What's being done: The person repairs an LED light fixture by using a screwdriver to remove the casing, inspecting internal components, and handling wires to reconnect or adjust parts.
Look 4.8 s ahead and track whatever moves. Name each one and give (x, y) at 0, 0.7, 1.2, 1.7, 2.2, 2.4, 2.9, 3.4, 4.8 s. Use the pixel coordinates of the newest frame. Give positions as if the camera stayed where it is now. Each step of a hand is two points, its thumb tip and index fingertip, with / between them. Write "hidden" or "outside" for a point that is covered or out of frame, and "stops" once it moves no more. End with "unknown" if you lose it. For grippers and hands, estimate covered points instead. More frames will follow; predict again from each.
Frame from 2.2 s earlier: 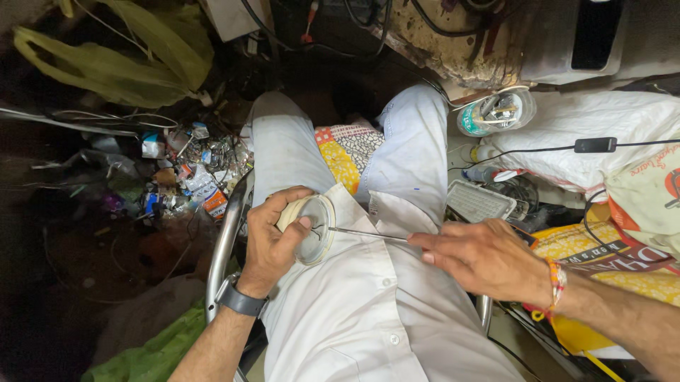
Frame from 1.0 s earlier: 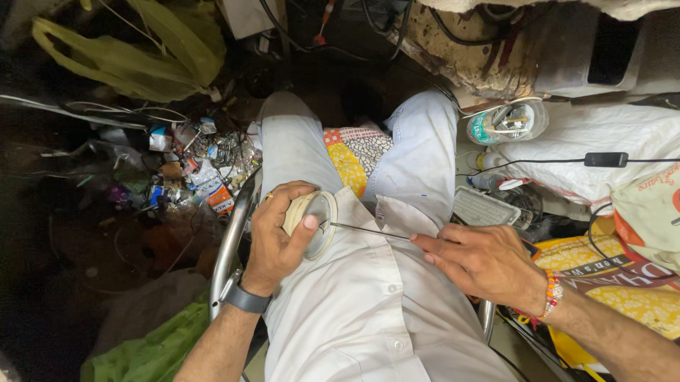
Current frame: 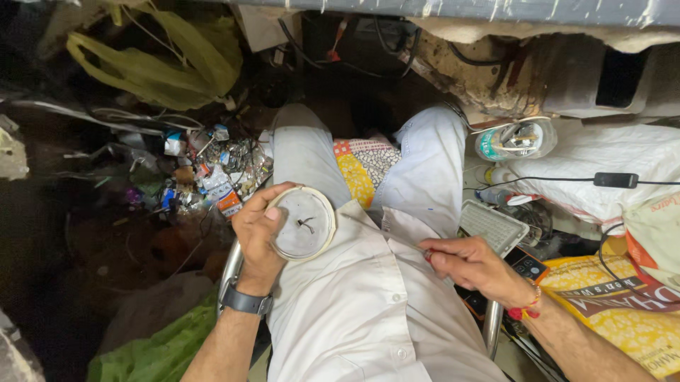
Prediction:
cream plastic LED bulb housing: (302, 223) (306, 225) (297, 221) (302, 228) (322, 234) (322, 238) (323, 242) (336, 253) (341, 250)
red-handled screwdriver: (416, 248) (416, 252) (409, 258) (407, 249) (364, 239) (340, 244) (316, 291) (338, 222) (349, 277)
round grey metal plate: (301, 224) (311, 226) (294, 222) (305, 227) (319, 238) (320, 240) (321, 244) (337, 249) (367, 217)
left hand: (275, 209)/(291, 188) (296, 213)/(303, 191) (254, 199)/(289, 188) (278, 225)/(306, 184) (297, 217)/(324, 194) (297, 215)/(328, 200) (303, 210)/(338, 206) (313, 200)/(348, 225) (329, 203)/(350, 218)
right hand: (436, 258)/(417, 249) (434, 275)/(422, 255) (431, 276)/(417, 257) (425, 274)/(414, 248) (383, 268)/(395, 230) (363, 261)/(362, 220) (354, 273)/(330, 253) (366, 259)/(364, 225) (375, 246)/(377, 242)

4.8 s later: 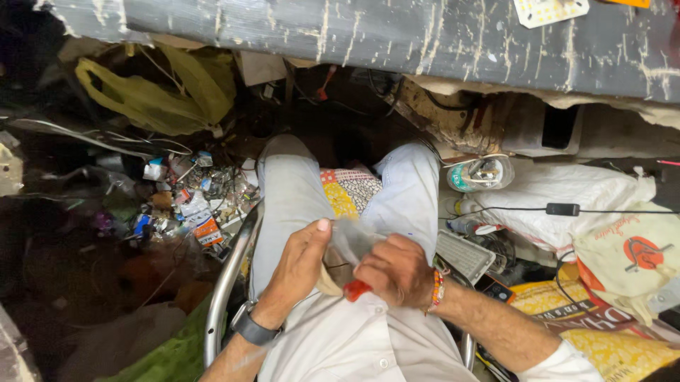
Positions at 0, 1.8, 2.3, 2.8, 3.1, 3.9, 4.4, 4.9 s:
cream plastic LED bulb housing: (334, 271) (311, 266) (318, 246) (340, 245) (354, 231) (346, 257) (346, 261) (361, 270)
red-handled screwdriver: (342, 296) outside hidden hidden hidden hidden hidden hidden
round grey metal plate: (359, 240) (616, 19) stops
left hand: (325, 226)/(342, 241) (284, 240)/(315, 223) (288, 226)/(318, 210) (284, 237)/(322, 201) (362, 267)/(324, 199) (369, 281)/(335, 218) (370, 282)/(342, 224) (336, 258)/(333, 243)
right hand: (366, 267)/(369, 263) outside unknown

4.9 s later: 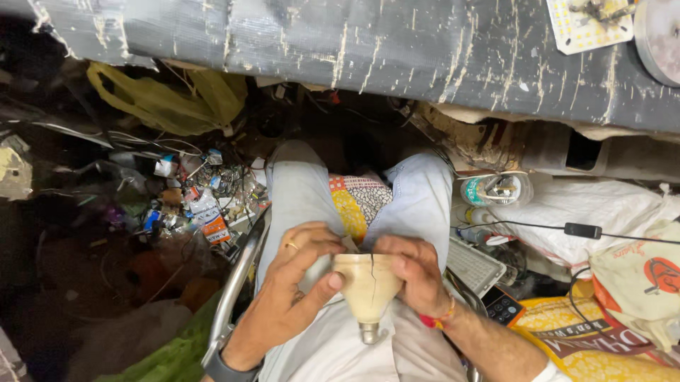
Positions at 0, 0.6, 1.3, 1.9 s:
cream plastic LED bulb housing: (368, 289) (389, 319) (388, 326) (391, 311)
left hand: (342, 280)/(339, 260) (373, 304)/(365, 307) (370, 304)/(361, 311) (371, 290)/(359, 298)
right hand: (392, 262)/(384, 270) (390, 280)/(406, 288) (386, 289)/(398, 295) (395, 261)/(400, 279)

